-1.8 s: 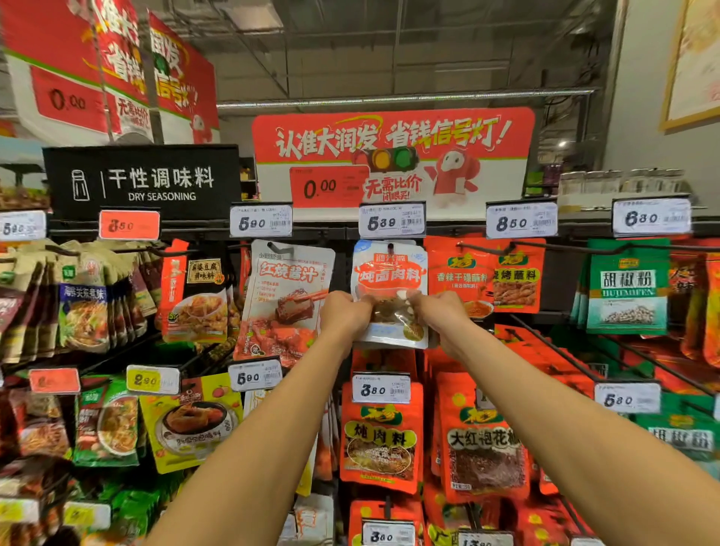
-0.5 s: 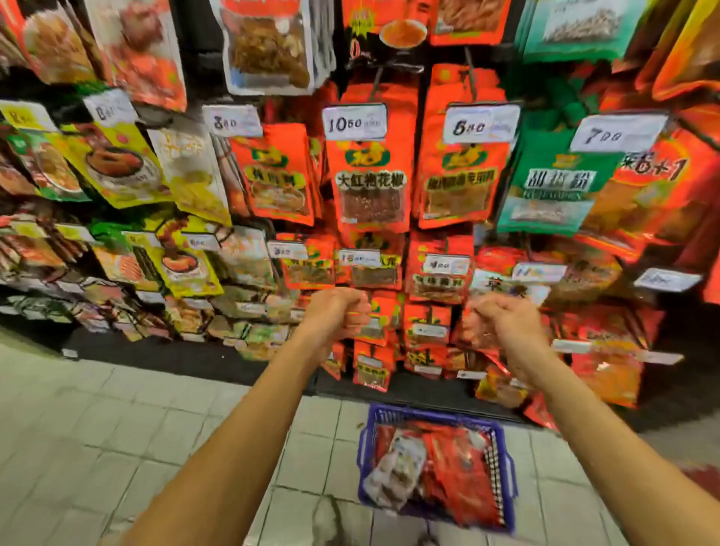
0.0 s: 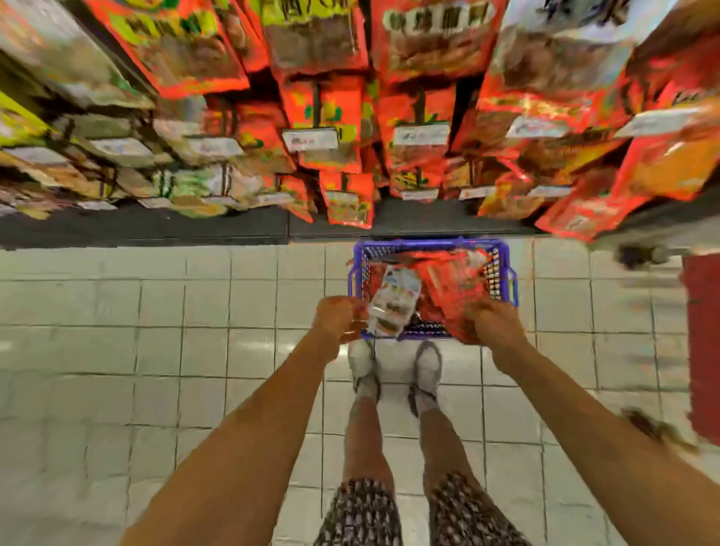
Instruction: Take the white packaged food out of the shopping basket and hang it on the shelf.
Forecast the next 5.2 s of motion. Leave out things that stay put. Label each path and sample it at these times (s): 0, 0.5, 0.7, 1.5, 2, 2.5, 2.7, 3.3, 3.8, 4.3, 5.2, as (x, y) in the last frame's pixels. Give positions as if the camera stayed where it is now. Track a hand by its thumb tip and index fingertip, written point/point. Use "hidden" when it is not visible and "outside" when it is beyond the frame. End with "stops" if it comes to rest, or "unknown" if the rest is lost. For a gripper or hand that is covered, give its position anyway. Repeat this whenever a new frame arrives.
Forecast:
white seasoning packet: (394, 298) (394, 298) (393, 297) (380, 298) (360, 314) (361, 296) (364, 281) (271, 164) hidden hidden hidden
white seasoning packet: hidden hidden hidden hidden (391, 307) (419, 270) (431, 264) (453, 125) hidden hidden hidden
left hand: (359, 305)/(367, 307) (369, 316)/(369, 319) (370, 314)/(373, 317) (376, 302)/(373, 299) (359, 310)/(358, 309) (356, 295)/(356, 291) (356, 288)/(358, 280) (223, 160)/(228, 143) unknown
right hand: (459, 309)/(459, 310) (421, 314)/(419, 315) (416, 310)/(406, 289) (403, 294)/(396, 297) (405, 319)/(389, 298) (418, 279)/(418, 275) (431, 264)/(430, 262) (478, 79)/(455, 96) unknown

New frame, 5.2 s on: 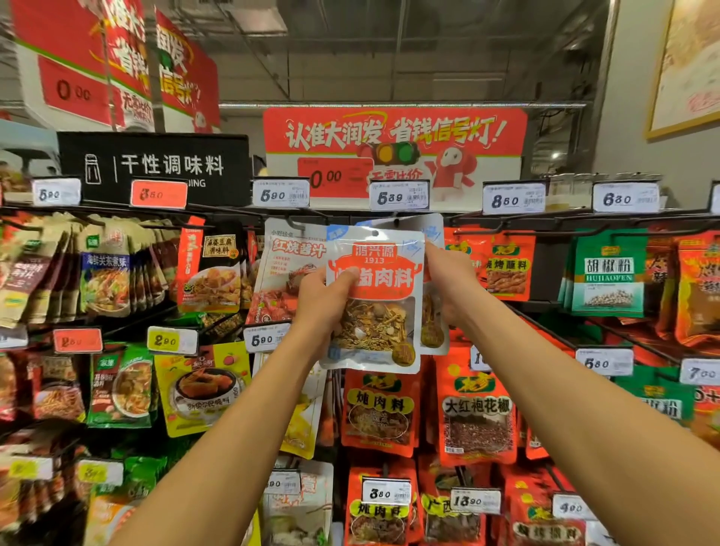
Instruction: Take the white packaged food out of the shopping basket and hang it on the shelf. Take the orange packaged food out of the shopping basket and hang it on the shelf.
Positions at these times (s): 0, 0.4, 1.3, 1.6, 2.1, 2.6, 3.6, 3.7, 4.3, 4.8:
white seasoning packet: (374, 298) (392, 284) (397, 268) (398, 280) (397, 295) stops
left hand: (353, 267)/(353, 269) (374, 249)/(374, 255) (382, 263)/(367, 279) (384, 280)/(363, 273) (415, 310)/(421, 314) outside unknown
right hand: (415, 238)/(407, 258) (430, 237)/(420, 266) (418, 262)/(423, 281) (435, 278)/(435, 289) (512, 319)/(509, 322) outside outside outside outside outside

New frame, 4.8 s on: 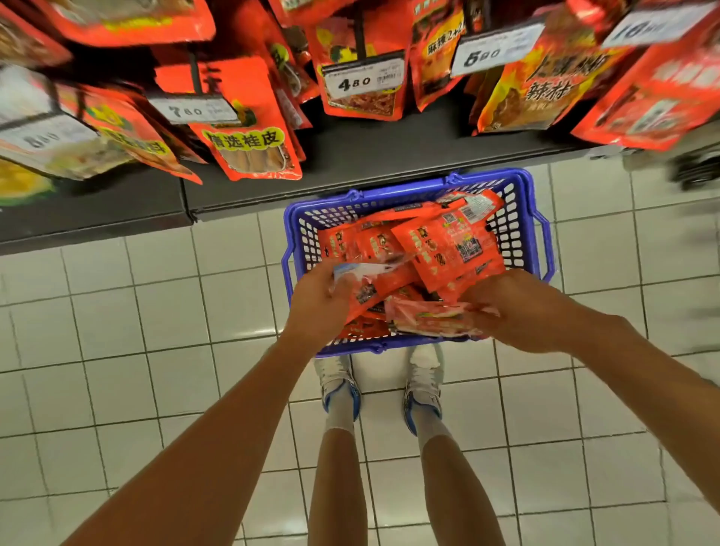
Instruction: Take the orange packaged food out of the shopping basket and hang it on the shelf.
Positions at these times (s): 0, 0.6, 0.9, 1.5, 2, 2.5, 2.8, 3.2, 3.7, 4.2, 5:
white seasoning packet: (366, 271) (117, 147) hidden hidden hidden hidden hidden hidden hidden hidden hidden
left hand: (347, 270)/(353, 269) outside unknown

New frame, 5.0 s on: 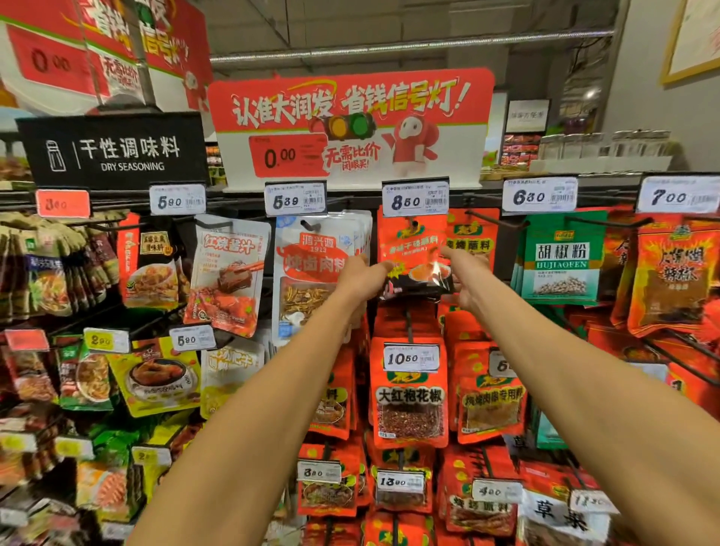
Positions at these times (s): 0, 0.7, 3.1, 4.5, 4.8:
left hand: (389, 261)/(370, 261) (324, 312)/(324, 291) outside outside outside
right hand: (434, 250)/(447, 257) (364, 293)/(361, 299) outside outside outside

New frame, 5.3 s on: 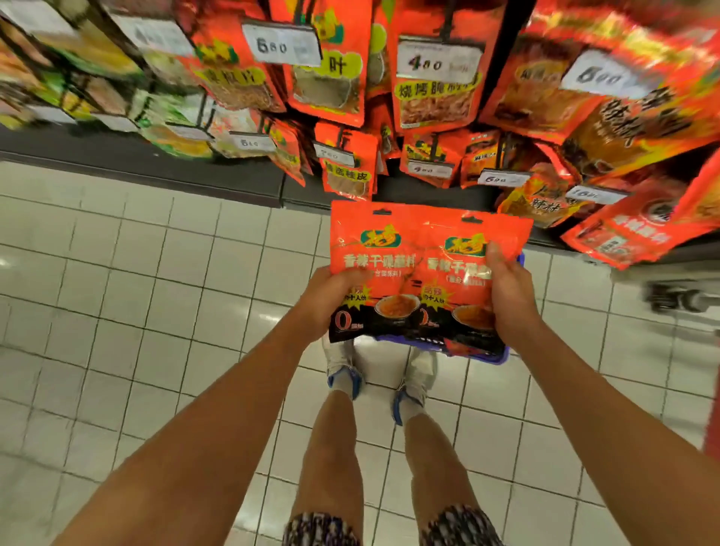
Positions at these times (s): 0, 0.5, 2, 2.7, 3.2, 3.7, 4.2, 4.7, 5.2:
orange chili dip packet: (376, 270) outside hidden hidden hidden hidden hidden hidden hidden
orange chili dip packet: (467, 281) outside hidden hidden hidden hidden hidden hidden hidden

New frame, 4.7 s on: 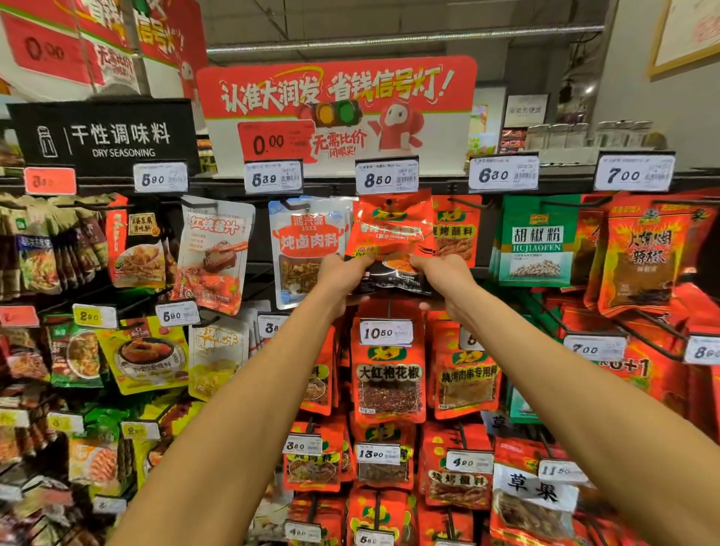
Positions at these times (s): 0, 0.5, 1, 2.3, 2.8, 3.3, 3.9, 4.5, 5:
orange chili dip packet: (390, 244) (390, 255) (393, 249) (417, 252) hidden hidden hidden hidden hidden
left hand: (374, 255)/(365, 263) (364, 274)/(360, 279) (374, 258)/(367, 270) (419, 451)/(433, 456) outside outside outside outside outside
right hand: (408, 256)/(413, 268) (406, 273)/(415, 277) (412, 245)/(426, 255) (556, 457)/(559, 473) outside outside outside outside outside

